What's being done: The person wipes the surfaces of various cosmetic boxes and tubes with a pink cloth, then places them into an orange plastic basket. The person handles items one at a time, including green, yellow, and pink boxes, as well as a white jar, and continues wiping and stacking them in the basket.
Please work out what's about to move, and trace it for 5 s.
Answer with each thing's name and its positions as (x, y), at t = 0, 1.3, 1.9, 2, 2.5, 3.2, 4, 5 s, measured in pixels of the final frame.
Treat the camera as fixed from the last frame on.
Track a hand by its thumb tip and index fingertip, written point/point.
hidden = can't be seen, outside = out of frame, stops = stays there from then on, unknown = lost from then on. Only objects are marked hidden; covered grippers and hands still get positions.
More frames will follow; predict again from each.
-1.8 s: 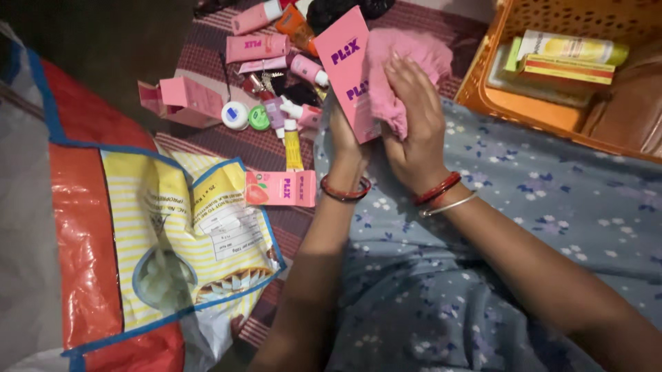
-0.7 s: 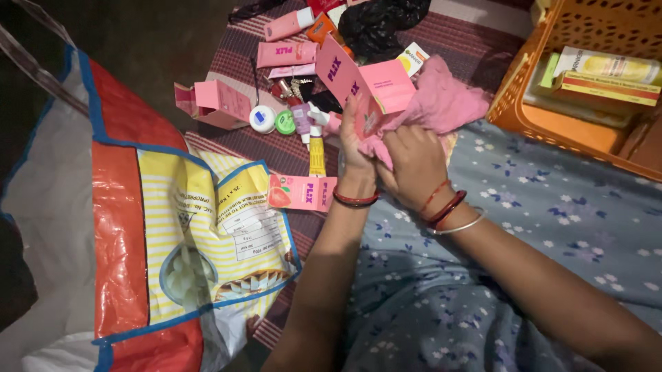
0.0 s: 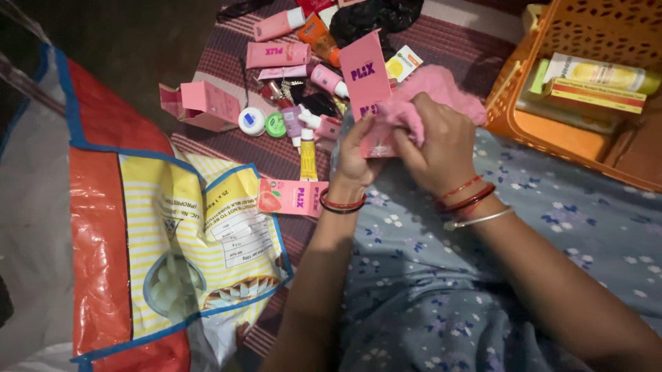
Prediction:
pink cloth: (434, 95) (431, 65) stops
small pink Plix box: (372, 109) (403, 132) (397, 129) (398, 133) (392, 122) outside (533, 130) (529, 129)
left hand: (366, 114)/(390, 106) (405, 155)/(370, 116) (407, 159)/(345, 115) (411, 162)/(344, 117) (401, 149)/(351, 108) outside (552, 89)/(565, 76) (284, 157)/(275, 146)
right hand: (396, 130)/(410, 115) (391, 157)/(406, 107) (384, 168)/(421, 83) (401, 186)/(469, 98) (371, 204)/(377, 139) outside outside (382, 111)/(391, 66)

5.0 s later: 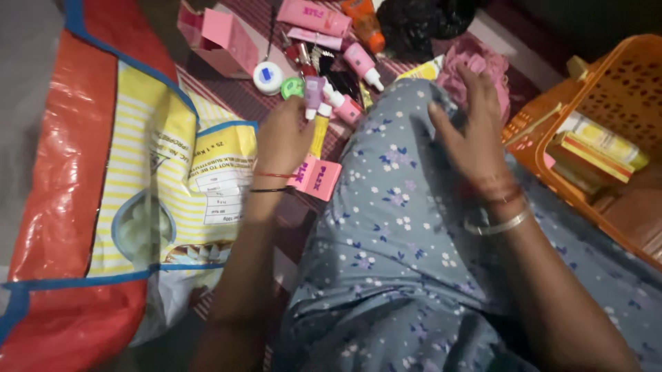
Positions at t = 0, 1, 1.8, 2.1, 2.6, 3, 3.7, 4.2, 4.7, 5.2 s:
pink cloth: (474, 70) (459, 71) (410, 139) (413, 181) (506, 136) (492, 157) (472, 152) (480, 165) (496, 158) (473, 144)
pink Plix box with guava picture: (308, 175) (363, 111) (423, 82) (408, 109) (451, 110) (413, 138) (421, 113) (477, 113) (445, 110) (447, 115)
left hand: (313, 122)/(307, 107) (342, 125)/(343, 89) (368, 135)/(404, 100) (392, 138)/(416, 133) (408, 122)/(417, 107) (406, 123)/(417, 111) (402, 112)/(421, 101) (442, 129)/(442, 104) (418, 110)/(434, 102) (411, 101)/(431, 94)
right hand: (433, 108)/(461, 68) (537, 105)/(541, 81) (372, 153)/(398, 83) (400, 213)/(387, 173) (478, 158)/(515, 106) (452, 146)/(479, 90) (455, 163)/(503, 118) (498, 119)/(497, 99) (521, 130)/(525, 112) (482, 136)/(490, 81)

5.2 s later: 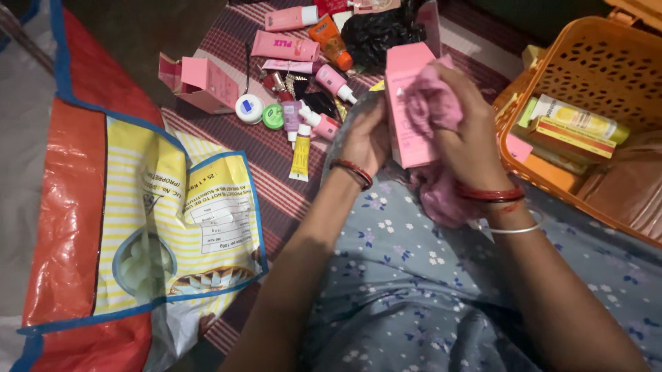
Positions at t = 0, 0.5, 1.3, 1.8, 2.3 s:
pink cloth: (440, 129) (441, 146) (449, 134) (473, 108) (428, 125)
pink Plix box with guava picture: (411, 105) (398, 85) (383, 87) (399, 94) (385, 88)
left hand: (375, 98)/(395, 89) (359, 99)/(398, 90) (374, 100)/(390, 100) (402, 115)/(406, 98) (394, 131)/(395, 109)
right hand: (442, 120)/(438, 67) (397, 147)/(406, 95) (385, 115)/(408, 89) (466, 75)/(475, 64) (409, 136)/(419, 72)

